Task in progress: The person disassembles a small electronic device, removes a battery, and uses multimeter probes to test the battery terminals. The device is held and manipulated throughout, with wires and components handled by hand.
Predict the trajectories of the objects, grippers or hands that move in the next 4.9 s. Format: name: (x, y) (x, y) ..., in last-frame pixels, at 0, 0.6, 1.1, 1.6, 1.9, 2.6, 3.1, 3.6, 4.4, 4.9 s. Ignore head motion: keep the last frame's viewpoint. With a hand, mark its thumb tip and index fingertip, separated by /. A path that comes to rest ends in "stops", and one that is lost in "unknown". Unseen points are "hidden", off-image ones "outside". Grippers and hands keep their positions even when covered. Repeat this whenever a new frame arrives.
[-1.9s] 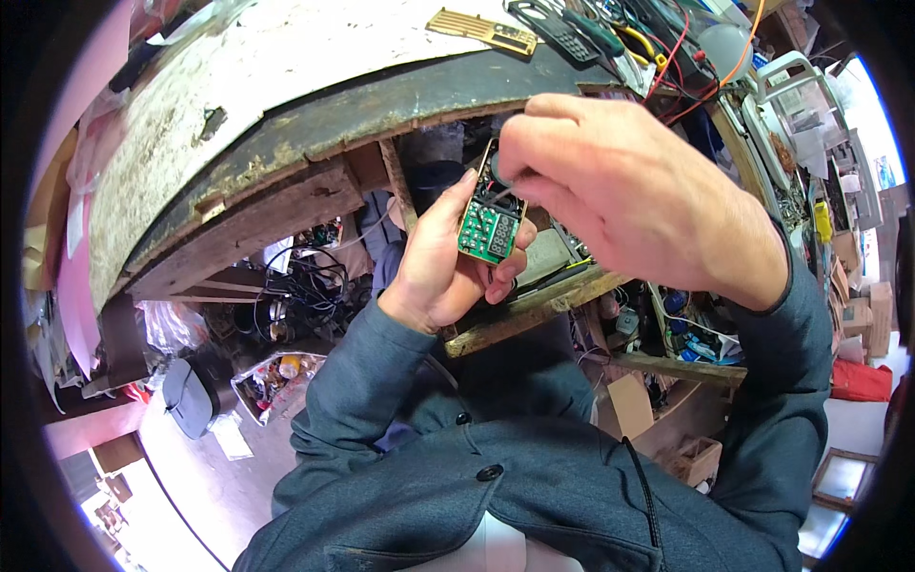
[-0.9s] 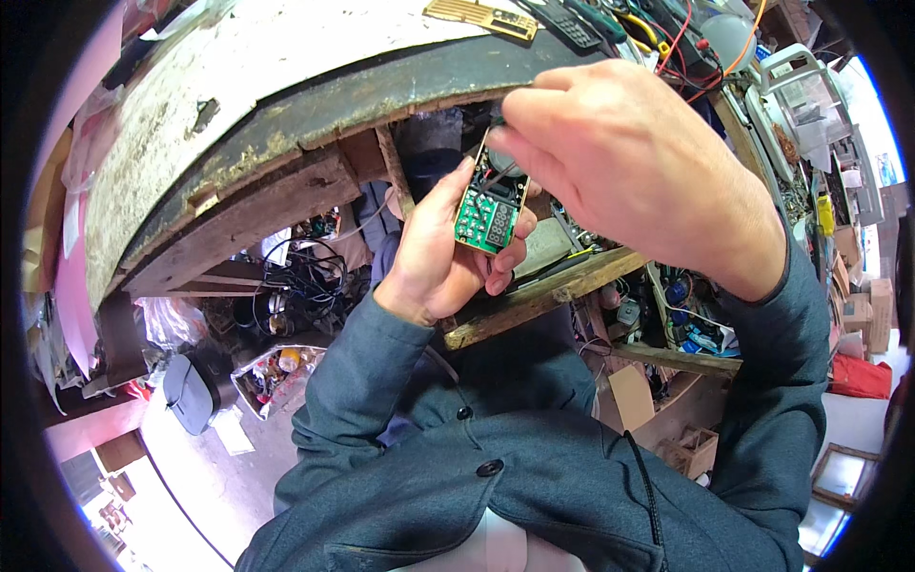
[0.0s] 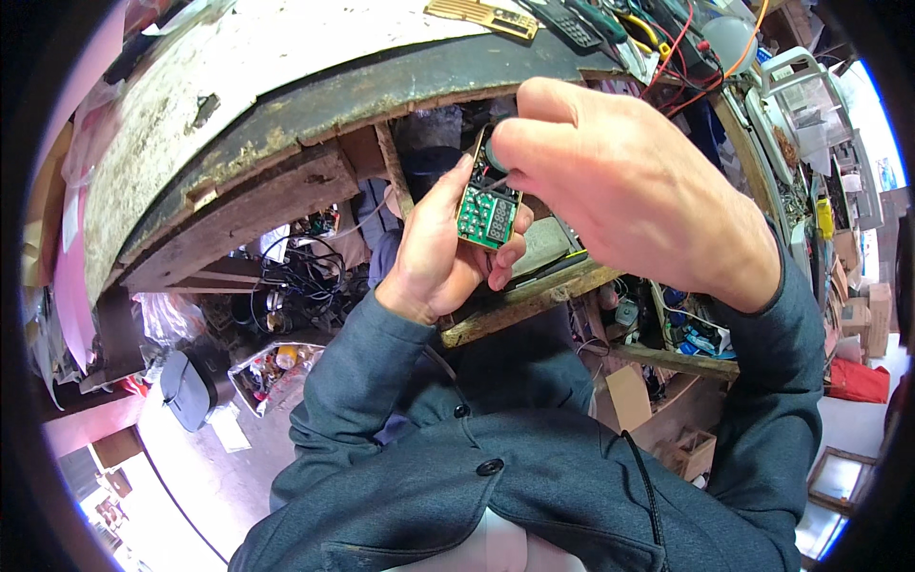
small screwdriver with clear and red handle: (506, 179) (520, 167) (523, 175) (517, 180) (514, 177) (535, 156) (514, 172) (522, 173) (524, 159) (524, 144)
right hand: (534, 188)/(539, 166) (525, 165)/(552, 155) (554, 183)/(548, 164) (533, 182)/(541, 165) (539, 166)/(545, 152) (534, 151)/(550, 134) (552, 148)/(564, 132) (551, 172)/(572, 163) (537, 171)/(529, 137) (552, 135)/(518, 102)

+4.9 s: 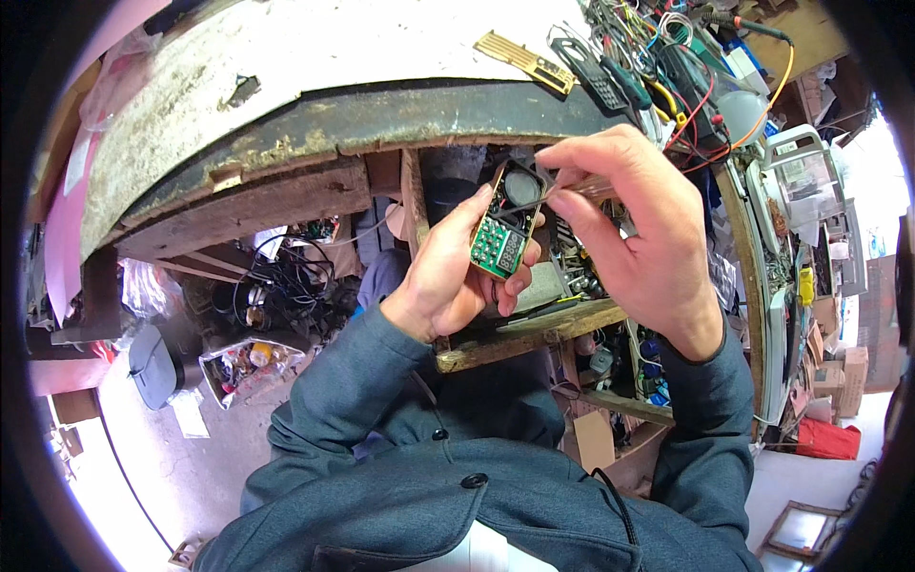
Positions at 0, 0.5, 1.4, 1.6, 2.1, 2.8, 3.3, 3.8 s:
small orange radio with exposed green circuit board: (508, 219) (494, 225) (523, 208) (528, 208) (543, 219) (503, 213) (451, 217) (460, 218)
round black speaker with red wire: (522, 187) (517, 184) hidden hidden hidden (531, 224) (476, 292) (460, 283)
left hand: (480, 184)/(531, 216) (480, 188)/(525, 223) (536, 219)/(535, 222) (547, 225)/(538, 219) (567, 250)/(543, 209) (476, 203)/(521, 211) (387, 198)/(486, 195) (407, 185)/(491, 195)
right hand: (579, 191)/(559, 158) (510, 250)/(522, 235) (501, 41)/(509, 39) (502, 42)/(506, 38) (583, 168)/(573, 158) (540, 229)/(543, 195) (491, 301)/(498, 265) (500, 276)/(502, 247)

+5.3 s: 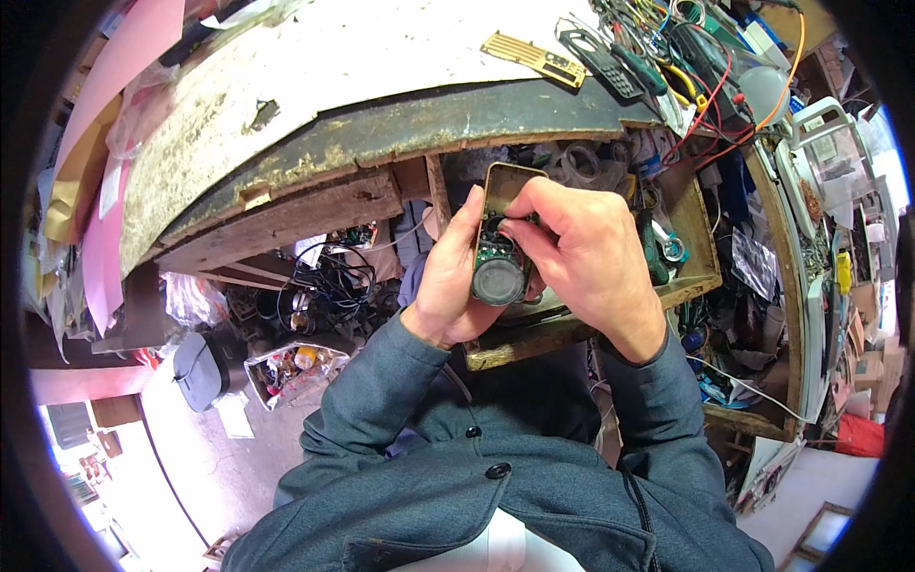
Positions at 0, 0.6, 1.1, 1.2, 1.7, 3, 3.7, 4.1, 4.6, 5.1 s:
small orange radio with exposed green circuit board: (502, 226) (498, 227) (504, 224) (502, 226) (509, 231) (518, 235) (521, 239) (524, 235) stops
round black speaker with red wire: (497, 280) (488, 279) (491, 274) (491, 273) (510, 236) (528, 190) stops
left hand: (465, 190)/(531, 201) (461, 190)/(528, 199) (461, 184)/(535, 199) (463, 186)/(537, 202) (470, 190)/(534, 202) (478, 193)/(543, 211) (489, 191)/(549, 227) (492, 193)/(551, 207) (491, 194)/(540, 203) (491, 194)/(542, 207)
right hand: (514, 228)/(530, 218) (517, 226)/(525, 215) (505, 299)/(517, 255) (501, 303)/(507, 261) (528, 256)/(531, 229) (534, 214)/(540, 165) (541, 218)/(551, 181) (535, 284)/(550, 236) (525, 298)/(538, 244) (528, 295)/(547, 239)

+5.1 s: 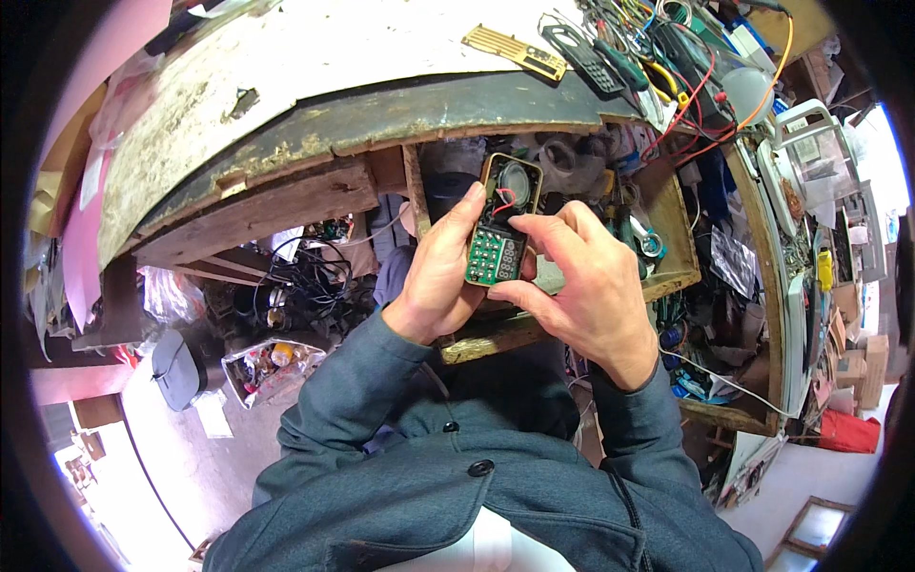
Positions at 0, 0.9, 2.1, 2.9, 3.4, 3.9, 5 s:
small screwdriver with clear and red handle: hidden (596, 232) (601, 255) (588, 256) (546, 252) hidden hidden
right hand: (506, 287)/(526, 230) (580, 237)/(566, 205) (635, 242)/(649, 202) (586, 252)/(611, 217) (591, 248)/(596, 220) (594, 236)/(597, 232) (579, 248)/(580, 243)

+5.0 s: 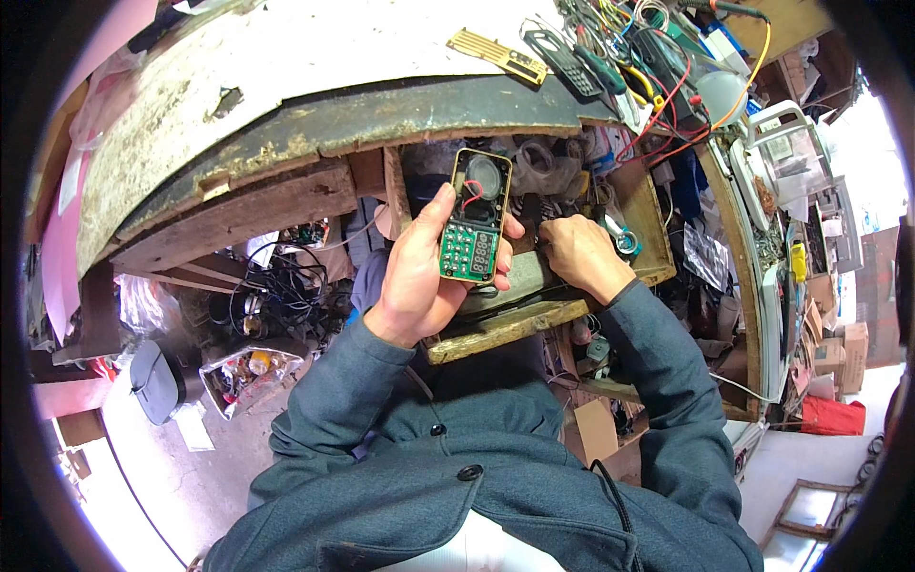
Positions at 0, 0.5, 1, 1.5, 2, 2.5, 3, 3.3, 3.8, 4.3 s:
small orange radio with exposed green circuit board: (475, 217) (479, 225) (477, 218) (487, 219) (493, 218) (494, 221) (494, 224) (493, 224) (494, 229) (498, 230)
round black speaker with red wire: (483, 177) (489, 185) (486, 179) (498, 187) (505, 183) (509, 186) (508, 187) (509, 188) (511, 193) (517, 194)
metal tweezers: hidden hidden hidden (562, 227) (543, 234) (507, 235) (502, 233) (518, 232) (513, 240) (504, 237)
left hand: (438, 187)/(500, 197) (468, 237)/(503, 209) (465, 219)/(504, 208) (463, 196)/(520, 225) (460, 199)/(507, 208) (470, 200)/(505, 203) (469, 200)/(504, 211) (471, 201)/(505, 211) (475, 204)/(509, 220) (481, 206)/(514, 218)
right hand: (554, 246)/(555, 242) (548, 250)/(549, 242) (545, 247)/(554, 239) (570, 235)/(563, 211) (539, 240)/(542, 224) (518, 242)/(521, 230) (515, 241)/(519, 231) (511, 240)/(518, 228) (518, 246)/(520, 234) (521, 242)/(524, 230)

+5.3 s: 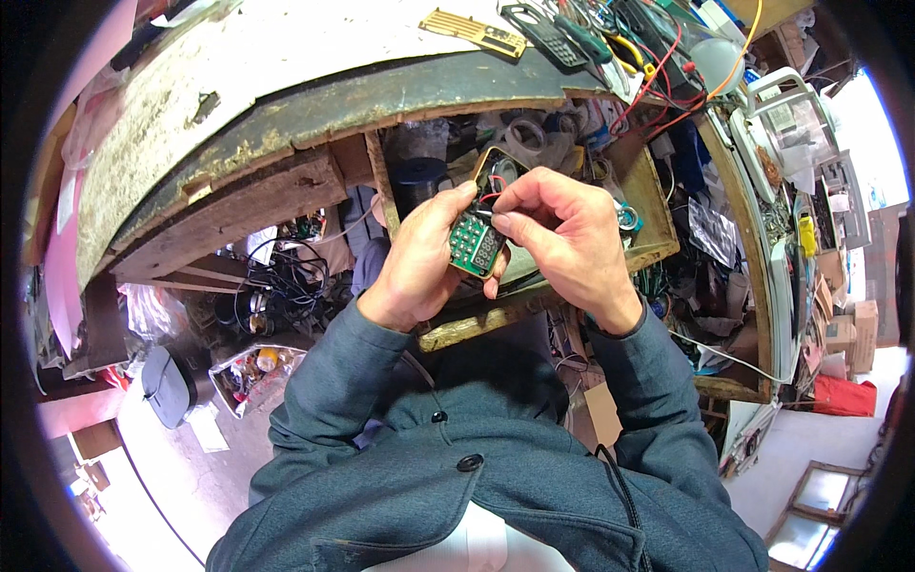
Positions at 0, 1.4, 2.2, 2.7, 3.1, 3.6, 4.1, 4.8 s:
metal tweezers: (503, 214) (508, 235) (500, 249) (495, 258) (491, 258) (503, 247) (509, 230) (516, 210)
left hand: (463, 183)/(504, 208) (466, 181)/(504, 203) (462, 179)/(501, 193) (453, 177)/(499, 187) (453, 176)/(502, 186) (458, 178)/(504, 188) (466, 171)/(495, 165) (452, 176)/(502, 191)
right hand: (503, 218)/(505, 211) (537, 240)/(538, 235) (518, 274)/(532, 265) (513, 275)/(530, 268) (520, 276)/(534, 273) (524, 257)/(536, 248) (529, 267)/(537, 261) (513, 219)/(514, 201)

